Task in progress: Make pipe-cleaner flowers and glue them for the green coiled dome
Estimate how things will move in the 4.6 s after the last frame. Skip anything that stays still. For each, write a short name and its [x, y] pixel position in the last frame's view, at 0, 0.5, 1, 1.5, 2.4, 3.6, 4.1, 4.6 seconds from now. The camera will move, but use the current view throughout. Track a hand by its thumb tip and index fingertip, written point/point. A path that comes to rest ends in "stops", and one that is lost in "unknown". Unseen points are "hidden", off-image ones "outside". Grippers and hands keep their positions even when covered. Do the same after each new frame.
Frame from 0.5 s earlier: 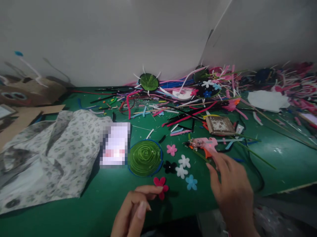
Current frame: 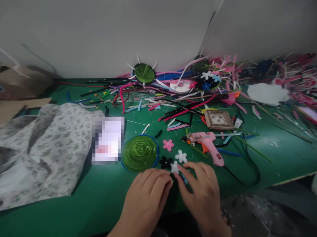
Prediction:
pink hot glue gun: [207, 142] [207, 141] [221, 139] [211, 160] [209, 161] [214, 150] stops
white pipe-cleaner flower: [175, 168] [175, 168] [175, 168] [175, 168] [172, 168] [179, 165] [183, 164] [177, 166]
left hand: [169, 181]/[173, 181] [170, 189]/[175, 189] [172, 183]/[176, 180] [167, 192]/[172, 192] [170, 185]/[175, 183] [174, 169]/[178, 168] [173, 171]/[178, 167] [171, 175]/[174, 169]
right hand: [179, 173]/[177, 168] [203, 149]/[216, 141] [217, 148]/[229, 141] [212, 173]/[221, 165] [209, 174]/[219, 165] [184, 174]/[182, 171] [185, 175]/[184, 172] [185, 177]/[179, 172]

